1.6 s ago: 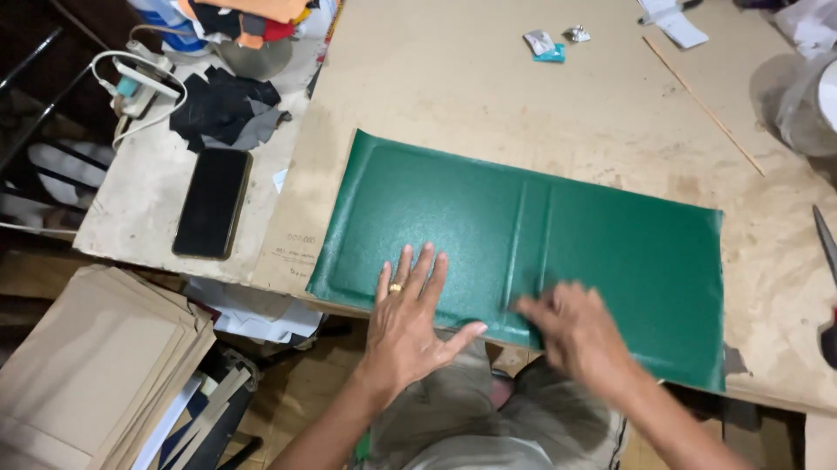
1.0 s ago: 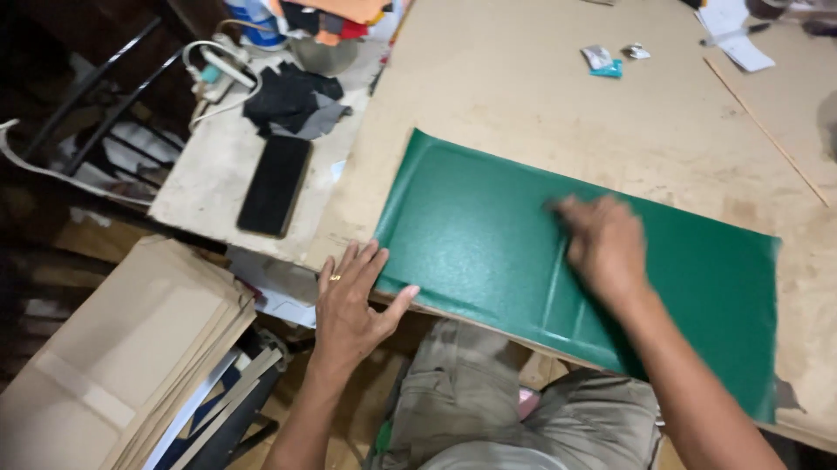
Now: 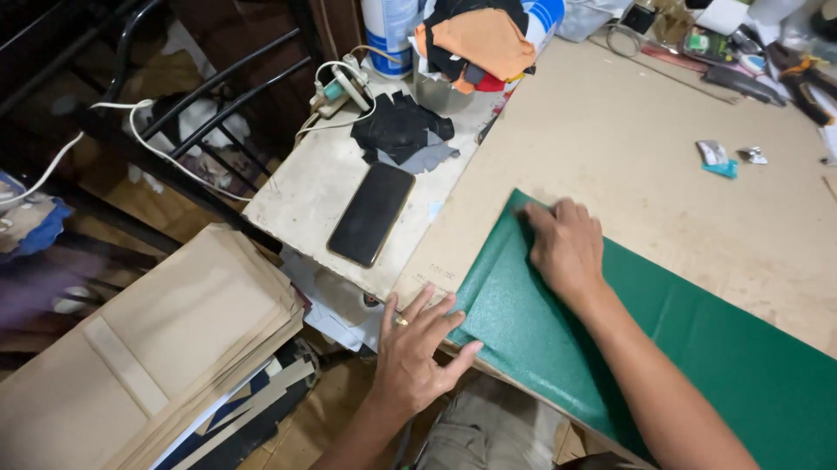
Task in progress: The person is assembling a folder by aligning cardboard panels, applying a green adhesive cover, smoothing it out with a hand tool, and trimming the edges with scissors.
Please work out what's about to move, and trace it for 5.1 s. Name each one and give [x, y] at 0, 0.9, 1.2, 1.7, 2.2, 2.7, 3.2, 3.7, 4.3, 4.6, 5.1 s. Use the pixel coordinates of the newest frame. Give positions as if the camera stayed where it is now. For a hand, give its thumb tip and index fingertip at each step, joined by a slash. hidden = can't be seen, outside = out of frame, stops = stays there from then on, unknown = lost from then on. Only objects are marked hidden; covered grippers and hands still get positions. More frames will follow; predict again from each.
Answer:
green-covered cardboard folder: [660, 355] [660, 364] [659, 391] [616, 465] [591, 451] [606, 457] [657, 458] [666, 376] [667, 390] [685, 403] [719, 445]
flat brown smoothing tool: [527, 218] [558, 326] [638, 276] [719, 393] outside outside outside outside stops
left hand: [479, 346]/[462, 323] [488, 379]/[475, 317] [491, 379]/[474, 313] [490, 434]/[554, 420] [486, 414]/[547, 417] [487, 446]/[544, 443] [594, 297]/[620, 248] outside outside outside outside
right hand: [547, 229]/[525, 210] [576, 339]/[549, 313] [648, 281]/[629, 264] [740, 425]/[714, 381] outside outside outside outside outside outside outside

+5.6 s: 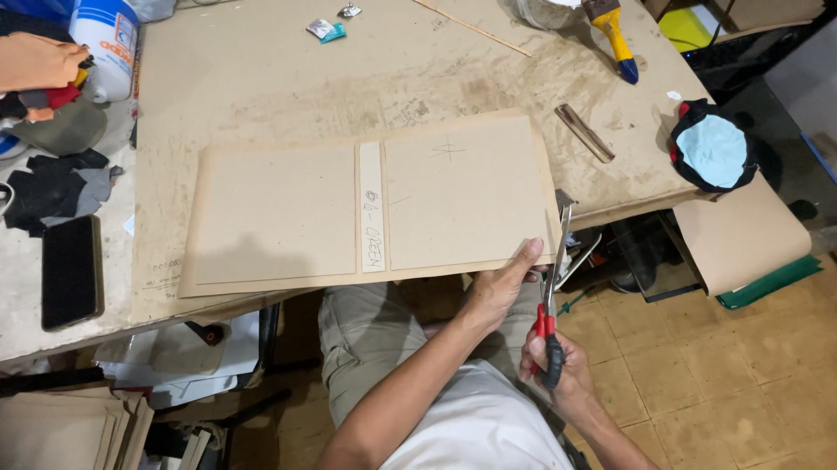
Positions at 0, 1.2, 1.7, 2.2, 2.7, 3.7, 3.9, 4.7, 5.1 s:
green-covered cardboard folder: [371, 208] [355, 207] [343, 218] [342, 220] [341, 220] [297, 163] [297, 166] [382, 159] [394, 158]
red and black handled scissors: [548, 305] [595, 320] [556, 343] [542, 332] [541, 332] [590, 307] [570, 308] [541, 329] [530, 327]
left hand: [539, 243]/[539, 247] [472, 293]/[471, 287] [408, 346]/[404, 315] [406, 349]/[398, 316] [407, 350]/[405, 337] [299, 353]/[319, 324] [408, 331]/[415, 296] [465, 287]/[467, 283] [484, 284]/[483, 278]
right hand: [532, 342]/[528, 349] [601, 355]/[579, 360] [570, 377]/[568, 408] [552, 372]/[557, 395] [548, 374]/[554, 391] [617, 363]/[593, 365] [560, 343]/[557, 359] [550, 369]/[539, 379] [537, 360]/[533, 383]

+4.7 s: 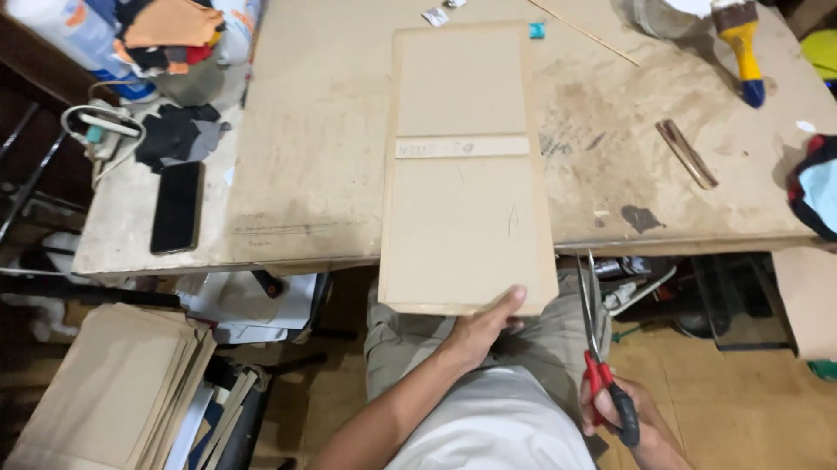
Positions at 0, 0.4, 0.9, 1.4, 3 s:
green-covered cardboard folder: [463, 151] [474, 152] [475, 152] [476, 158] [479, 198]
red and black handled scissors: [592, 352] [585, 346] [579, 342] [576, 342] [569, 319]
left hand: [523, 293]/[523, 290] [542, 294]/[540, 289] [542, 298]/[550, 297] [498, 301]/[495, 303] [490, 363]/[487, 357]
right hand: [598, 395]/[582, 402] [588, 382]/[577, 405] [580, 381]/[591, 410] [582, 380]/[573, 400] [557, 350]/[564, 378]

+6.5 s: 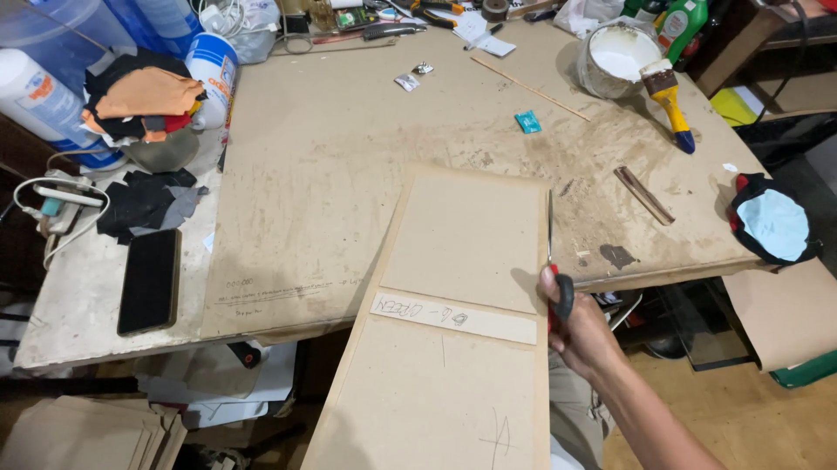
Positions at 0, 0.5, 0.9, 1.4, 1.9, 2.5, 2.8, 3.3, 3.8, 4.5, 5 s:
green-covered cardboard folder: hidden hidden hidden [375, 276] [352, 301] [406, 300] [407, 299] [407, 301] [407, 300] [405, 303] [378, 288]
red and black handled scissors: [552, 265] [562, 256] [569, 279] [613, 386] [609, 407] [602, 382] [598, 374] [592, 377] [591, 379] [588, 359] [581, 378]
right hand: [543, 274]/[539, 308] [547, 263]/[543, 296] [563, 295]/[556, 321] [636, 430]/[610, 448] [624, 451]/[599, 459] [607, 423]/[591, 440] [596, 413]/[581, 426] [583, 414]/[573, 426] [581, 411]/[573, 429] [590, 387]/[562, 409] [589, 414]/[582, 437]

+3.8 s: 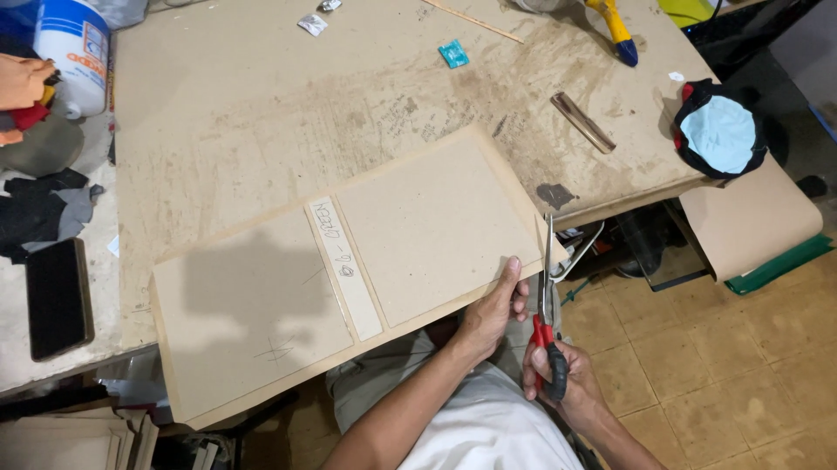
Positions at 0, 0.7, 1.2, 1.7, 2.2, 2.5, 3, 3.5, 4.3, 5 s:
green-covered cardboard folder: [347, 268] [345, 271] [312, 260] [312, 260] [320, 273] [317, 276] [316, 288] [318, 298] [292, 252] [284, 247]
red and black handled scissors: [544, 317] [538, 299] [533, 318] [533, 321] [530, 310] [526, 315] [525, 311] [524, 294] [518, 317] [512, 320]
left hand: [515, 259]/[526, 287] [482, 267]/[498, 295] [450, 287]/[460, 308] [450, 290]/[461, 310] [457, 316]/[461, 343] [454, 321]/[458, 347] [453, 341]/[454, 376] [452, 357]/[449, 400] [380, 360]/[376, 347] [360, 370]/[369, 341]
right hand: [534, 351]/[530, 368] [540, 327]/[517, 351] [541, 354]/[538, 375] [538, 361]/[551, 383] [533, 346]/[528, 367] [528, 356]/[539, 378] [517, 347]/[524, 369] [516, 326]/[528, 354] [533, 353]/[528, 370] [530, 357]/[532, 374]

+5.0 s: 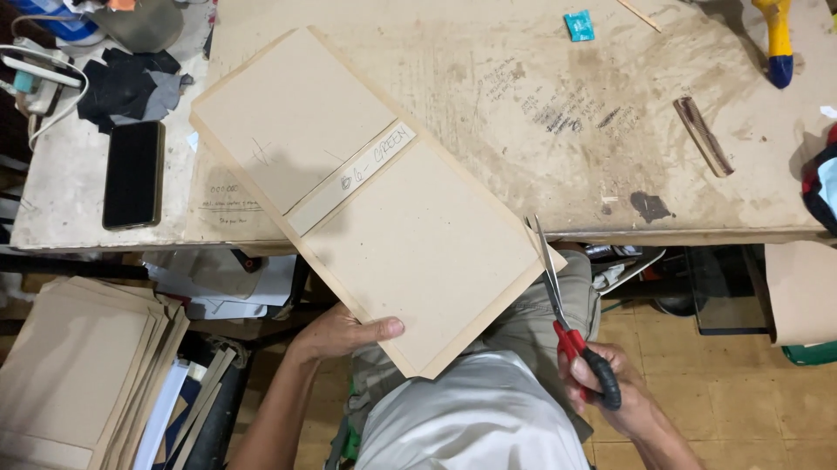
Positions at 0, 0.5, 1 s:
green-covered cardboard folder: [356, 185] [355, 184] [358, 205]
red and black handled scissors: [562, 322] [557, 327] [552, 308]
left hand: [400, 326]/[411, 302] [399, 326]/[411, 301] [429, 341]/[431, 300]
right hand: [574, 364]/[567, 381] [565, 370]/[562, 387] [555, 344]/[535, 359]

